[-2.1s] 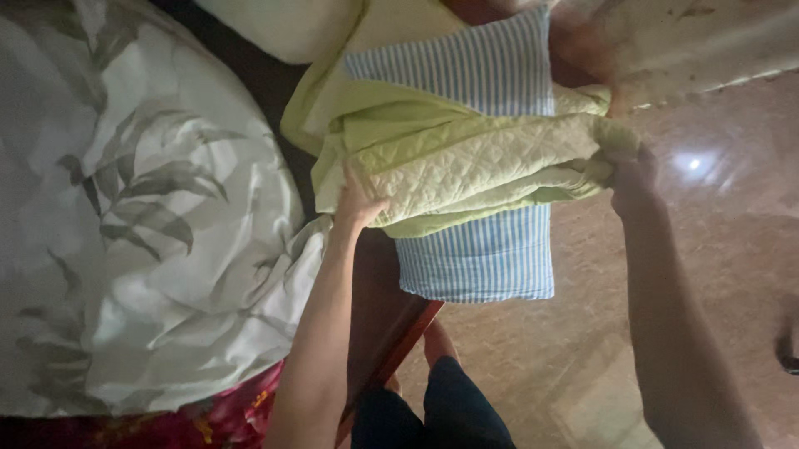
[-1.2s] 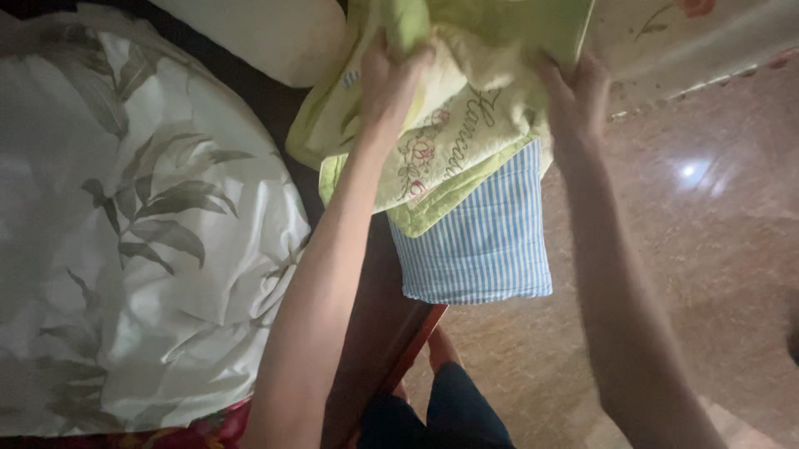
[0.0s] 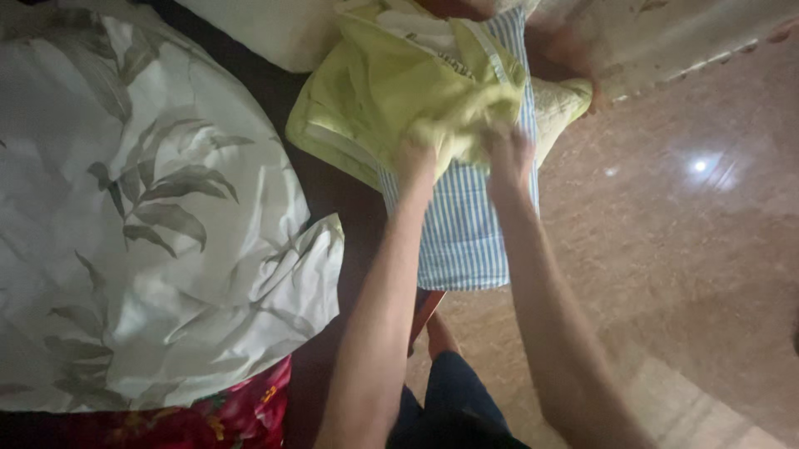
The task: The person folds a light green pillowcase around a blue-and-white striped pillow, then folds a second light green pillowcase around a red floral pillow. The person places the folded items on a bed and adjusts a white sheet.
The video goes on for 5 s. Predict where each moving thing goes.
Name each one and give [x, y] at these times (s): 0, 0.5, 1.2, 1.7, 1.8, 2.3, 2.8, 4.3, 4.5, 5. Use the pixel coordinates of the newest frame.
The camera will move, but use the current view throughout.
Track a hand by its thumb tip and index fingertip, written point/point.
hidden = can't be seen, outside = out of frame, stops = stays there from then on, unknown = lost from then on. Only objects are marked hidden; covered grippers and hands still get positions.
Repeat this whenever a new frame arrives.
light green quilted pillowcase: [424, 87] [470, 120] [468, 156] [451, 158] [448, 155] [449, 162] [453, 161] [492, 188] [482, 181] [476, 169]
left hand: [420, 115]/[425, 116] [390, 204]/[381, 178] [378, 241]/[377, 244] [367, 220]/[347, 215] [373, 227]/[348, 226] [377, 238]/[372, 223] [371, 261]/[372, 249] [400, 258]/[391, 251] [392, 259]/[385, 253] [400, 271]/[392, 271]
right hand: [493, 118]/[485, 124] [596, 225]/[599, 198] [617, 217]/[615, 210] [550, 177]/[575, 158] [536, 195]/[567, 172] [523, 202]/[523, 196] [553, 220]/[547, 210] [537, 237]/[575, 213] [534, 241]/[578, 199] [557, 243]/[595, 238]

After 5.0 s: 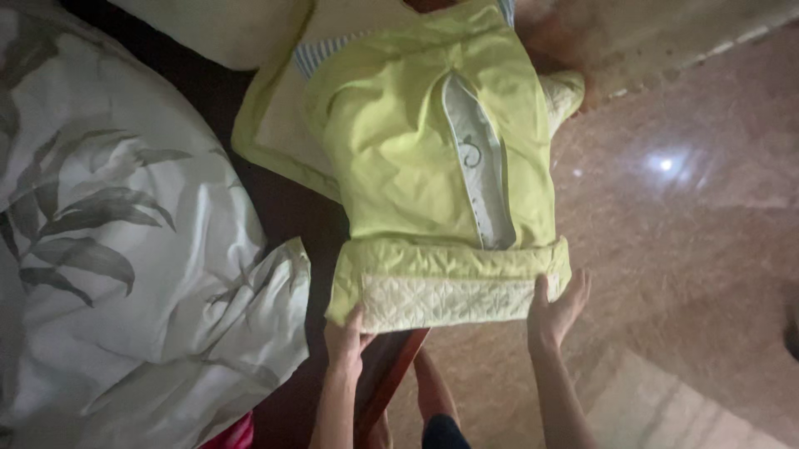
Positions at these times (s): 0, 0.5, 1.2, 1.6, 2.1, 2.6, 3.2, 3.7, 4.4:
light green quilted pillowcase: [443, 181] [442, 160] [447, 147] [445, 135] [439, 118] [444, 128] [463, 110] [452, 184] [446, 159]
left hand: [361, 304]/[353, 302] [347, 144]/[317, 129] [359, 47]/[362, 22] [348, 44]/outside outside [367, 209]/[355, 223] [356, 237]/[345, 234] [357, 285]/[356, 282] [368, 222]/[334, 214]
right hand: [542, 267]/[584, 258] [483, 69]/[522, 15] [536, 21]/[561, 5] [545, 68]/[559, 39] [492, 129]/[497, 97] [517, 214]/[546, 199] [555, 244]/[564, 251] [554, 300]/[562, 305] [527, 224]/[561, 212]

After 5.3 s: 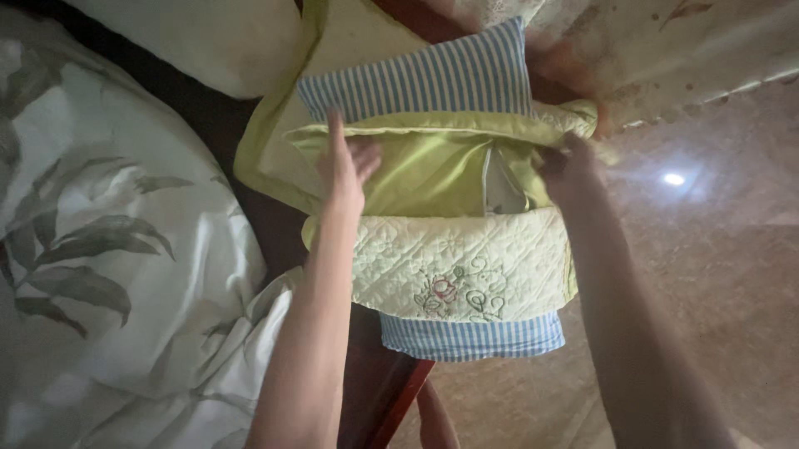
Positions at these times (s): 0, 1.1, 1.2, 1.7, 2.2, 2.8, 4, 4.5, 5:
light green quilted pillowcase: [443, 218] [456, 251] [462, 258] [482, 206] [447, 200] [419, 183] [291, 32] [291, 32] [359, 153]
long white bolster pillow: [206, 37] [206, 37] [206, 37] [206, 37] [206, 37] [206, 37] outside outside outside
left hand: [335, 124]/[345, 134] [359, 251]/[345, 205] [360, 251]/[344, 211] [414, 67]/[397, 3] [400, 189]/[387, 184] [337, 221]/[320, 215] [90, 38]/[100, 42] [27, 356]/[20, 366] [162, 282]/[147, 275]
right hand: [561, 136]/[555, 135] [526, 248]/[544, 200] [513, 233]/[516, 192] [537, 265]/[539, 267] [497, 295]/[505, 283] [388, 231]/[403, 201] [114, 0]/outside [114, 321]/[124, 313] [349, 161]/[360, 144]

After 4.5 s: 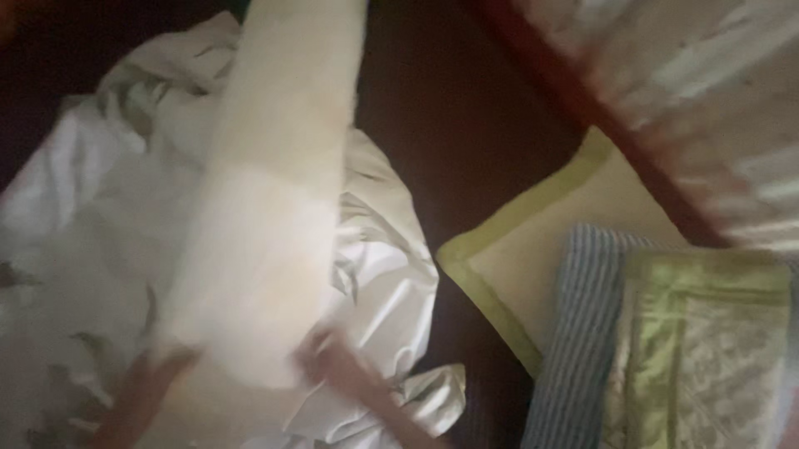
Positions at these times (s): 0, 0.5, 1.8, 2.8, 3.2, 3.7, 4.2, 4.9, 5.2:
light green quilted pillowcase: [705, 368] [727, 437] [742, 220] outside outside [608, 276] stops
blue-and-white striped pillow: [587, 337] [587, 337] [662, 206] [534, 4] outside [483, 263] stops
long white bolster pillow: [275, 181] outside stops
light green zippered pillowcase with embroidery: [562, 243] [562, 243] [562, 243] [562, 243] [562, 243] [660, 273] [629, 292] [578, 402] outside
left hand: [230, 358]/[213, 355] [387, 375]/[372, 352] [550, 247]/[529, 237] [504, 129]/[449, 110] [511, 152]/[478, 142] [517, 236]/[474, 216] [564, 261]/[544, 263] outside/[627, 402] outside
right hand: [302, 359]/[308, 350] [663, 395]/[669, 373] [713, 276]/[745, 258] [537, 136]/[565, 106] [525, 117]/[537, 80] [587, 227]/[626, 185] [563, 369]/[631, 325] outside outside

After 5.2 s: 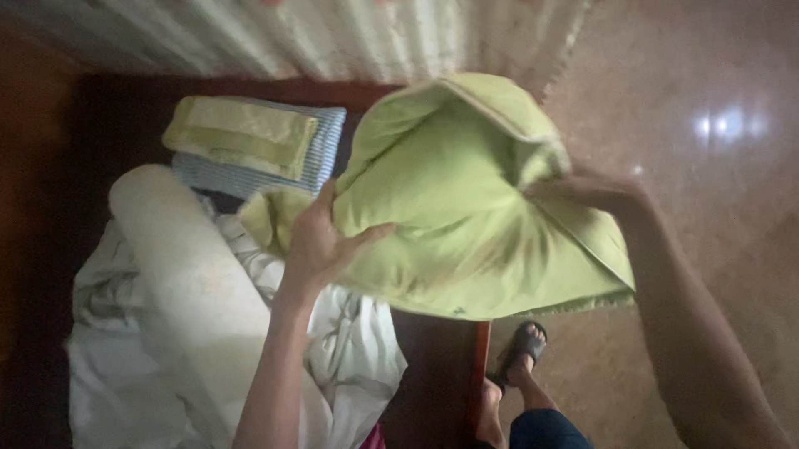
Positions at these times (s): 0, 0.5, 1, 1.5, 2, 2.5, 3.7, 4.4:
light green zippered pillowcase with embroidery: [456, 212] [362, 178] [462, 213] [466, 224] [468, 282] [463, 282] [470, 284] [507, 301]
left hand: [389, 230]/[356, 173] [318, 180]/[323, 161] [376, 331]/[360, 317] [419, 229]/[389, 196] [446, 250]/[433, 227] [434, 240]/[419, 233] [426, 259]/[430, 256] [429, 290]/[426, 284]
right hand: [525, 193]/[533, 159] [482, 261]/[488, 245] [470, 220]/[481, 179] [534, 219]/[531, 189] [461, 246]/[470, 236] [485, 233]/[486, 233] [461, 240]/[462, 241] [469, 260]/[481, 253]

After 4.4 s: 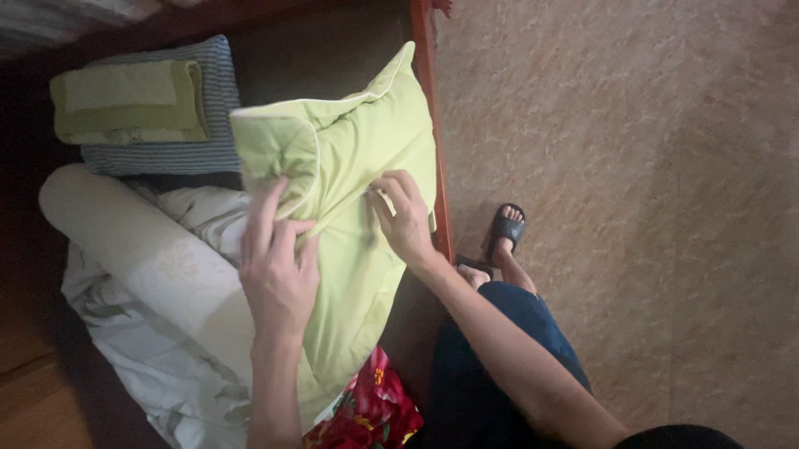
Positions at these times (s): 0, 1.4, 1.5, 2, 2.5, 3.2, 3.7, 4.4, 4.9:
light green zippered pillowcase with embroidery: [350, 218] [404, 168] [403, 147] [392, 165] [387, 163] [408, 172] [396, 177] [369, 199] [372, 194]
red floral pillow: hidden hidden hidden hidden [394, 120] [385, 174] [372, 173] [341, 173] [340, 159]
left hand: [314, 233]/[305, 228] [377, 168]/[373, 170] [389, 152]/[373, 147] [395, 136]/[377, 137] [369, 128]/[367, 137] [366, 219]/[333, 225] [338, 224]/[330, 215] [333, 229]/[337, 228] [384, 226]/[378, 223]
right hand: [371, 191]/[377, 179] [401, 125]/[402, 125] [406, 120]/[408, 119] [407, 111]/[412, 110] [422, 90]/[428, 88] [394, 166]/[388, 166] [361, 236]/[335, 212] [348, 167]/[327, 164] [345, 173]/[330, 133]

